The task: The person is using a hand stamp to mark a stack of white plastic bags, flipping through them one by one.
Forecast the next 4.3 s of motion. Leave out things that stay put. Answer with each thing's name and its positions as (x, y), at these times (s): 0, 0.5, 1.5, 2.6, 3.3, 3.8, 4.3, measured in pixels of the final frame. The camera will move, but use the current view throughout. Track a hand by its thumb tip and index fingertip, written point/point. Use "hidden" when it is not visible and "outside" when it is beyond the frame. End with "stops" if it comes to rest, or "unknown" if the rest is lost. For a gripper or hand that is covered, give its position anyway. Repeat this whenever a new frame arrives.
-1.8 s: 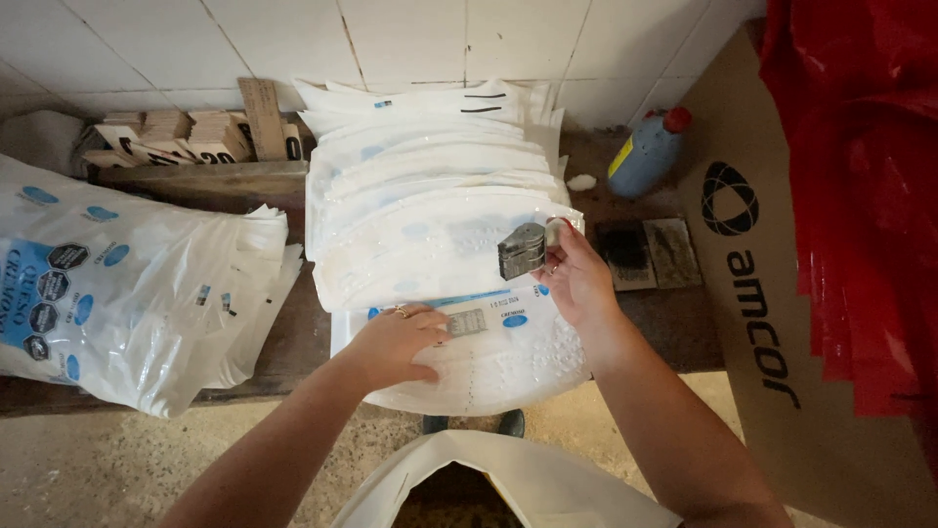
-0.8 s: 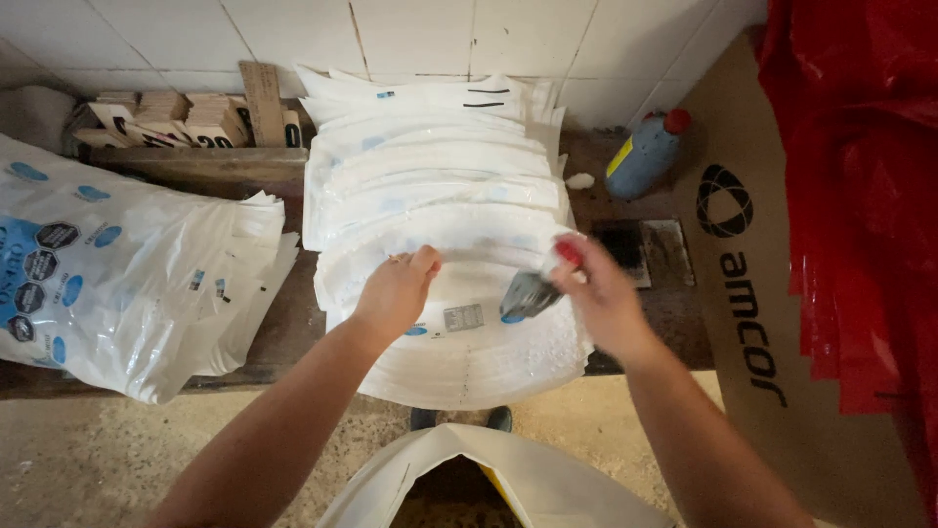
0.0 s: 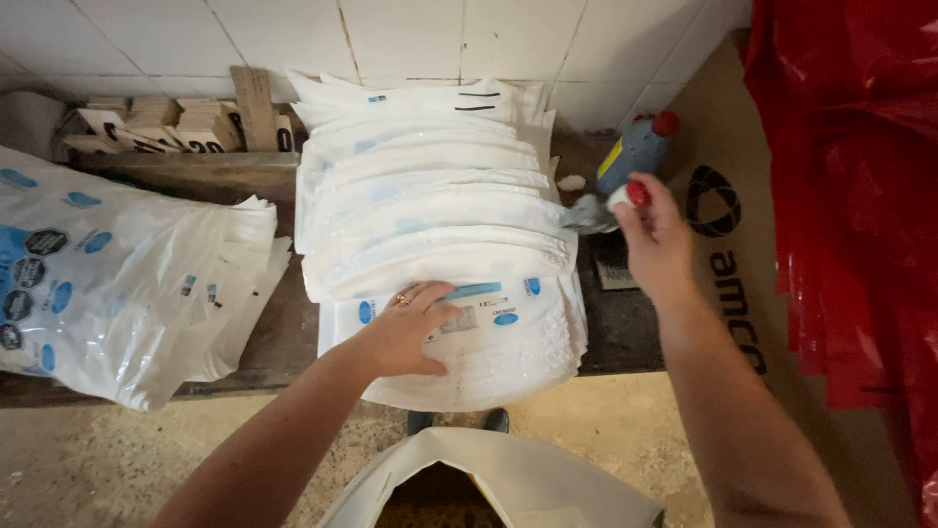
hand stamp with red and white knob: (605, 210) (625, 229) (562, 281) (533, 252) (556, 283) (493, 290) (628, 222)
white plastic bag with blue label: (454, 320) (458, 317) (453, 294) hidden hidden hidden hidden
left hand: (444, 372)/(456, 314) (441, 353)/(449, 342) (465, 308)/(439, 321) (451, 371)/(451, 325) (443, 319)/(442, 321) (474, 346)/(468, 335) (431, 364)/(437, 349)
right hand: (622, 205)/(636, 176) (632, 229)/(640, 200) (591, 274)/(597, 238) (554, 236)/(558, 217) (585, 271)/(588, 242) (490, 292)/(495, 260) (637, 216)/(648, 188)

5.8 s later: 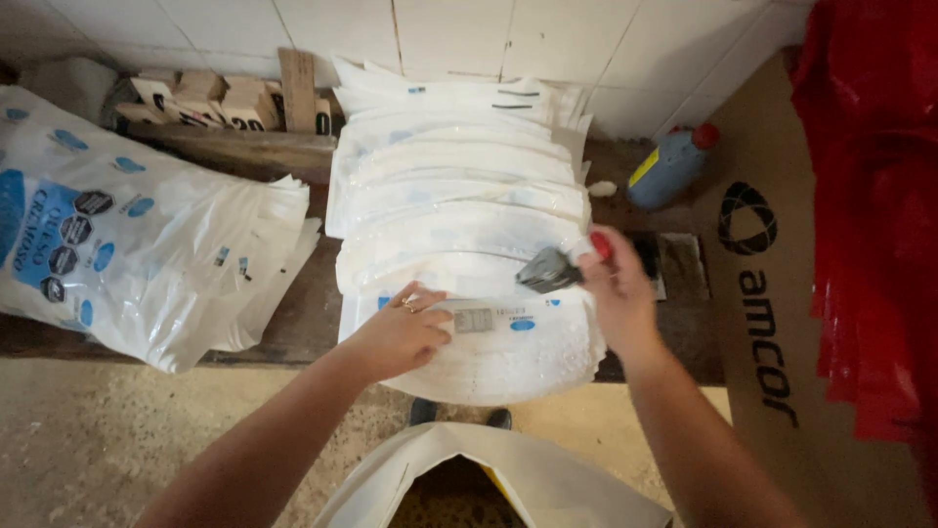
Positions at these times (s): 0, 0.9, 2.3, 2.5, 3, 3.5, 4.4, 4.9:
hand stamp with red and white knob: (564, 263) (520, 303) (657, 227) (648, 239) (533, 282) (530, 309) (649, 240) (664, 218)
white plastic bag with blue label: (472, 320) (471, 256) hidden hidden hidden hidden hidden hidden
white plastic bag with blue label: hidden (472, 323) (478, 264) (474, 271) hidden hidden hidden hidden
white plastic bag with blue label: hidden hidden (475, 324) (475, 324) (475, 324) (472, 264) hidden hidden
left hand: (435, 355)/(445, 343) (450, 273)/(438, 279) (448, 283)/(443, 279) (447, 278)/(439, 267) (431, 357)/(437, 340) (429, 277)/(418, 287) (455, 363)/(460, 284) (438, 343)/(438, 337)
right hand: (587, 259)/(596, 230) (524, 315)/(532, 280) (660, 224)/(678, 195) (666, 231)/(681, 206) (537, 282)/(550, 248) (531, 322)/(541, 288) (653, 241)/(673, 213) (674, 220)/(697, 194)

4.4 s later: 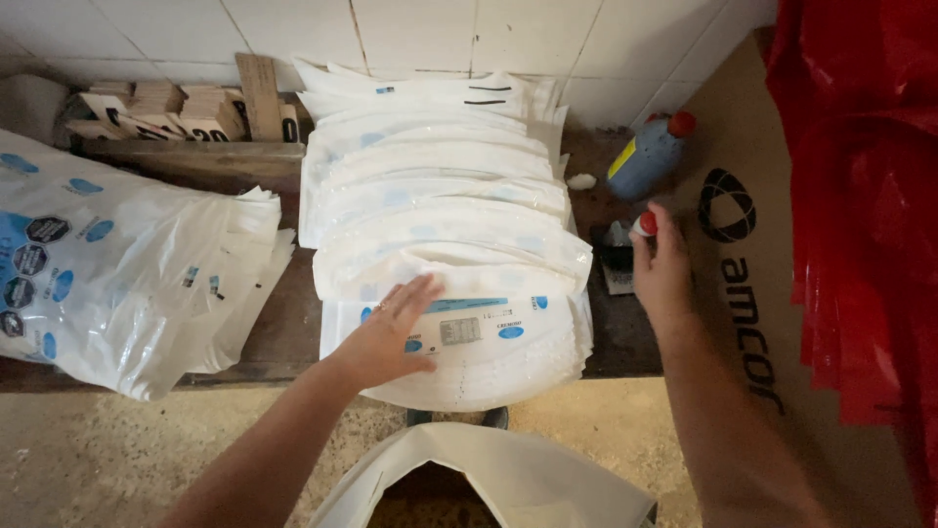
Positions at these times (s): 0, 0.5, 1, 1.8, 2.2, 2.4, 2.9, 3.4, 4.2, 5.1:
hand stamp with red and white knob: (630, 233) (644, 211) (555, 328) (643, 213) (629, 231) (630, 227) (527, 302) (567, 245) (628, 231) (548, 271)
white plastic bag with blue label: (459, 329) (458, 327) (455, 305) hidden hidden hidden hidden hidden hidden hidden
white plastic bag with blue label: hidden hidden hidden (453, 320) (458, 319) (458, 313) (456, 265) hidden hidden hidden
white plastic bag with blue label: hidden hidden hidden hidden hidden hidden (458, 332) (454, 323) (455, 261) hidden
left hand: (440, 371)/(440, 290) (423, 350)/(423, 343) (429, 321)/(397, 336) (424, 357)/(422, 353) (436, 341)/(404, 331) (436, 329)/(404, 335) (431, 300)/(429, 270) (422, 354)/(425, 347) (412, 288)/(407, 284) (425, 354)/(409, 345)
right hand: (634, 234)/(653, 204) (653, 212)/(675, 184) (568, 338)/(584, 296) (653, 219)/(678, 184) (631, 238)/(648, 206) (633, 235)/(649, 204) (533, 312)/(546, 268) (581, 250)/(597, 214) (630, 235)/(649, 205) (564, 269)/(579, 233)

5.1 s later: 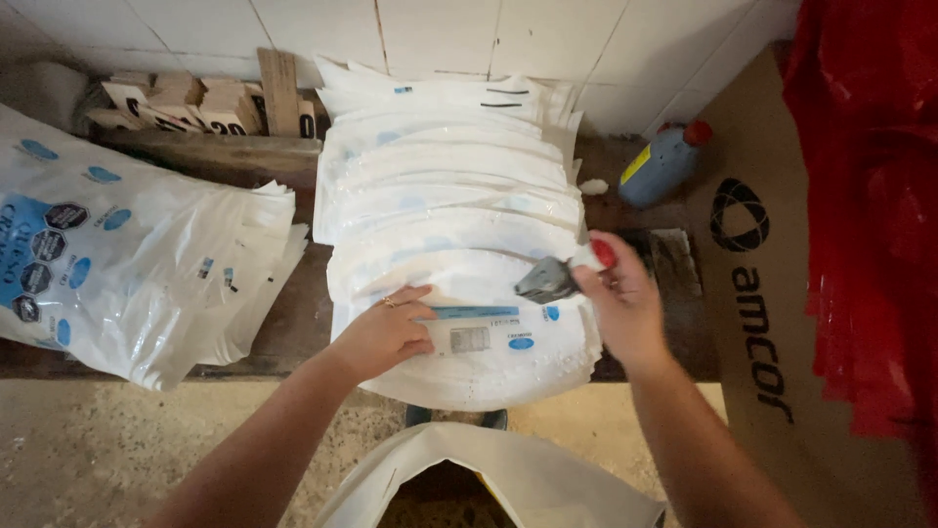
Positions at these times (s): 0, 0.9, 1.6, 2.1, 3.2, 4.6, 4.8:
hand stamp with red and white knob: (564, 273) (629, 305) (558, 334) (507, 299) (651, 229) (509, 325) (521, 300)
white plastic bag with blue label: (469, 336) (470, 335) (469, 301) hidden hidden hidden hidden
white plastic bag with blue label: hidden hidden hidden (469, 335) (475, 288) hidden hidden
white plastic bag with blue label: hidden hidden hidden hidden (475, 342) (471, 278) hidden
left hand: (438, 353)/(422, 344) (440, 349)/(428, 335) (460, 323)/(442, 319) (464, 363)/(477, 347) (457, 303)/(443, 318) (439, 289)/(432, 279) (465, 401)/(481, 368)
right hand: (581, 271)/(596, 236) (650, 308)/(673, 273) (575, 344)/(592, 301) (502, 302)/(512, 265) (653, 231)/(669, 205) (507, 335)/(511, 302) (521, 296)/(531, 263)

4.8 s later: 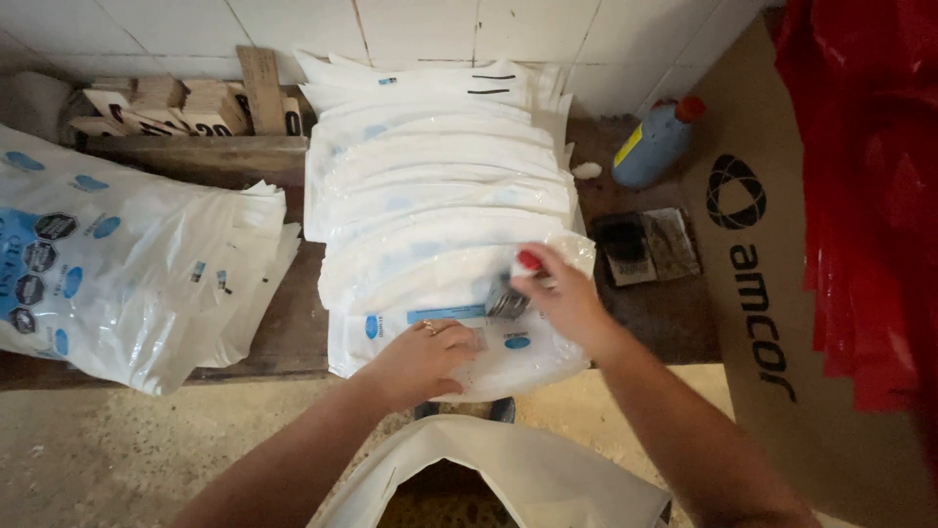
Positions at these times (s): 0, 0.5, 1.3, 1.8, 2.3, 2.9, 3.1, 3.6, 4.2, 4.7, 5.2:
hand stamp with red and white knob: (514, 286) (646, 214) (647, 207) (511, 297) (653, 201) (632, 214) (667, 191) (501, 322) (635, 297) (537, 341) (477, 314)
white plastic bag with blue label: (463, 330) (466, 303) (462, 259) hidden hidden hidden hidden hidden hidden hidden hidden
white plastic bag with blue label: hidden hidden (468, 334) (468, 334) (467, 322) (466, 276) (465, 259) hidden hidden hidden hidden
white plastic bag with blue label: hidden hidden hidden hidden hidden (467, 334) (467, 334) (467, 334) (463, 329) (461, 262) (454, 257)
left hand: (461, 389)/(477, 355) (438, 350)/(450, 331) (457, 329)/(447, 253) (453, 397)/(472, 313) (436, 349)/(435, 348) (436, 284)/(431, 284) (459, 332)/(454, 258) (474, 359)/(460, 266) (435, 383)/(437, 358) (415, 274)/(416, 266) (411, 274)/(407, 264)
right hand: (514, 282)/(524, 248) (649, 218)/(664, 184) (666, 207)/(688, 174) (512, 299)/(514, 264) (665, 206)/(685, 171) (635, 217)/(652, 185) (680, 191)/(705, 163) (501, 331)/(506, 298) (665, 299)/(679, 268) (560, 331)/(568, 317) (518, 345)/(527, 324)

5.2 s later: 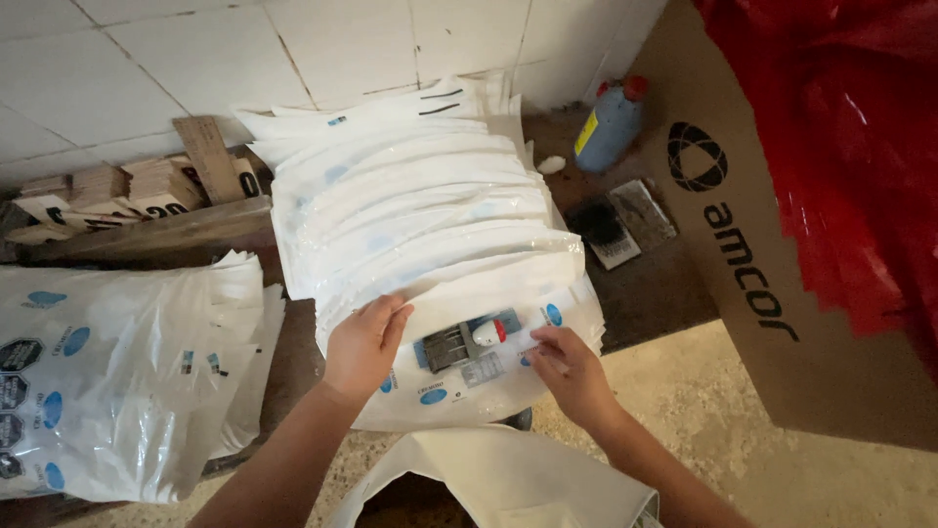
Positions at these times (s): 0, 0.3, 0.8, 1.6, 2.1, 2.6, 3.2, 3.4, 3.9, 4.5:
blue ink bottle with red cap: (610, 126) (610, 126) (610, 126) (610, 126) (610, 126) (610, 126) (605, 139) stops
open ink pad tin: (621, 223) (621, 223) (621, 223) (638, 219) (661, 215) stops
white plastic bag with blue label: (451, 289) (441, 296) (447, 314) (496, 280) (496, 280) (496, 280) hidden hidden hidden hidden
left hand: (411, 315)/(404, 305) (401, 327)/(398, 313) (493, 379)/(514, 350) (502, 334)/(505, 296) (520, 342)/(517, 295) (575, 329)/(585, 305) (589, 245)/(590, 221) (600, 198)/(583, 148) (629, 168)/(599, 110) (636, 168)/(605, 106)
right hand: (532, 357)/(535, 335) (519, 370)/(519, 354) (527, 368)/(522, 353) (658, 264)/(645, 251) (659, 245)/(655, 230) (632, 141)/(672, 88) (606, 124)/(646, 99) (620, 100)/(635, 98) (624, 108)/(641, 111) (624, 112)/(642, 112)

